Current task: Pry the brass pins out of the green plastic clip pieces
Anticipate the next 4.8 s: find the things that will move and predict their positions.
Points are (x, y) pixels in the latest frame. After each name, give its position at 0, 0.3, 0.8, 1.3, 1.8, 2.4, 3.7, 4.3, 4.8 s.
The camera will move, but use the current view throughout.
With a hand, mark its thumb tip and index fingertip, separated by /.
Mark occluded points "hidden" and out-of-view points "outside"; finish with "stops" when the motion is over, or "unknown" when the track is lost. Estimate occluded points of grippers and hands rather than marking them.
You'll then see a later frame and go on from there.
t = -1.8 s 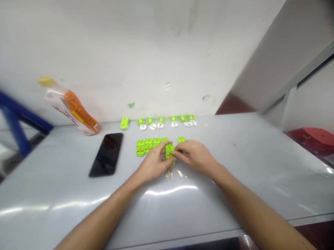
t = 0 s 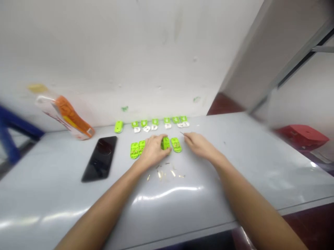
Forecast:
small screwdriver: hidden (182, 137) (177, 139) (170, 141) (173, 144) (175, 147) (174, 149) (177, 146) (173, 160)
green plastic clip piece: (176, 144) (176, 144) (171, 141) (154, 140) (155, 142) (158, 145) (161, 150) (160, 141) (173, 138)
left hand: (171, 148)/(168, 137) (171, 146)/(166, 139) (164, 147)/(162, 138) (161, 143)/(157, 133) (164, 145)/(158, 134) (166, 149)/(161, 135) (169, 156)/(166, 142) (167, 147)/(164, 135) (179, 144)/(176, 135)

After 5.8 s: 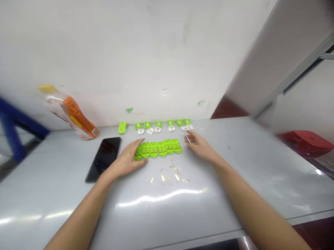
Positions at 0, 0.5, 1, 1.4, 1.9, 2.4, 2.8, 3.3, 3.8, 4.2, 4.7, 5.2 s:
small screwdriver: (189, 140) (182, 140) stops
green plastic clip piece: (139, 152) (138, 146) (158, 155) (161, 156) (162, 157) (163, 158) (164, 159) (156, 150) (153, 148) (155, 149) (163, 156) (166, 159)
left hand: (146, 158)/(144, 138) (143, 153)/(141, 136) (165, 164)/(159, 141) (169, 168)/(163, 143) (170, 167)/(163, 143) (172, 168)/(164, 143) (172, 168)/(165, 145) (165, 158)/(156, 138) (161, 152)/(153, 138) (162, 154)/(155, 139) (167, 157)/(161, 140) (169, 161)/(165, 143)
right hand: (189, 144)/(186, 131) (173, 158)/(171, 157) (171, 155)/(172, 156) (171, 151)/(167, 150) (169, 154)/(168, 154) (167, 155)/(167, 156) (166, 156)/(169, 157) (172, 151)/(173, 153) (171, 165)/(171, 168) (171, 158)/(171, 163) (171, 151)/(169, 147) (168, 154)/(167, 158)

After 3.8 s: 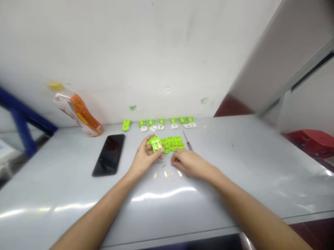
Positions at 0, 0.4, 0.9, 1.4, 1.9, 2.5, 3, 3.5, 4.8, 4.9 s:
small screwdriver: (188, 143) (188, 143) (188, 143) (188, 143) (188, 143) (189, 145) (189, 142) (191, 138) (183, 151) (183, 151)
green plastic clip piece: (157, 144) (158, 145) (167, 151) (170, 154) (169, 154) (165, 155) (166, 156) (168, 159) (167, 157) (167, 157)
left hand: (164, 149)/(156, 135) (165, 151)/(158, 137) (170, 154)/(164, 137) (172, 158)/(168, 140) (172, 157)/(168, 140) (165, 153)/(163, 143) (166, 155)/(166, 145) stops
right hand: (174, 162)/(174, 165) (174, 156)/(174, 161) (174, 148)/(172, 144) (171, 151)/(171, 155) (171, 153)/(172, 155) (191, 152)/(195, 151) (192, 148)/(190, 146) (194, 135)/(191, 135) (183, 150)/(181, 150) (182, 151)/(180, 149)

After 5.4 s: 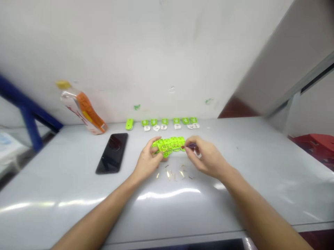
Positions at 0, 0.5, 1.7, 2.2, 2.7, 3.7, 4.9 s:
green plastic clip piece: (163, 148) (160, 145) (157, 141) stops
left hand: (164, 152)/(161, 138) (163, 148)/(158, 136) (161, 145)/(157, 135) (161, 146)/(157, 135) (162, 146)/(156, 135) (160, 147)/(155, 134) (157, 147)/(154, 134)

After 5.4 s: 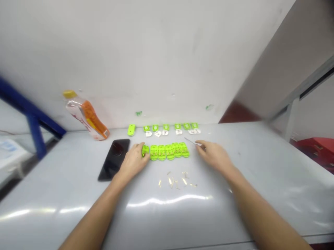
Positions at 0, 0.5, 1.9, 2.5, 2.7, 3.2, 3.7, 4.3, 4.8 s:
small screwdriver: (195, 143) (188, 145) stops
green plastic clip piece: (154, 153) (154, 153) (170, 159) (171, 160) (172, 161) (167, 156) (164, 154) (168, 158) (175, 163)
left hand: (146, 152)/(145, 143) (149, 153)/(151, 140) (177, 167)/(173, 149) (179, 168)/(175, 150) (179, 169)/(175, 150) (175, 161)/(168, 144) (169, 154)/(164, 142) (173, 159)/(169, 145) (177, 167)/(174, 147)
right hand: (198, 146)/(195, 145) (188, 171)/(186, 170) (178, 160)/(176, 160) (176, 162)/(175, 163) (176, 162)/(177, 163) (181, 157)/(184, 159) (186, 172)/(185, 176) (186, 161)/(180, 160) (185, 153)/(183, 154)

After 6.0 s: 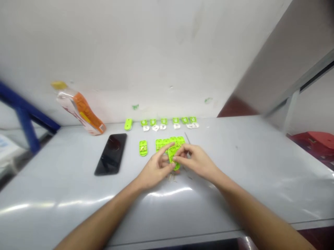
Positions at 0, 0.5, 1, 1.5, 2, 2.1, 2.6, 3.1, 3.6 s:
small screwdriver: (188, 140) (188, 140) (196, 135) (189, 147) (187, 149) stops
green plastic clip piece: (174, 158) (166, 154) (166, 154) (166, 154) (167, 155) (167, 155) (160, 148) stops
left hand: (178, 163)/(175, 144) (166, 153)/(165, 141) (166, 154)/(167, 141) (165, 155)/(167, 142) (166, 156)/(167, 143) (166, 156)/(167, 143) (162, 150)/(160, 138) (163, 148)/(159, 135) (164, 148)/(160, 135)
right hand: (174, 158)/(176, 160) (193, 148)/(196, 148) (197, 137)/(194, 135) (193, 145)/(188, 147) (188, 149)/(185, 148) (188, 148)/(187, 143) (187, 151)/(185, 149) (186, 148)/(186, 148) (186, 145)/(190, 148)

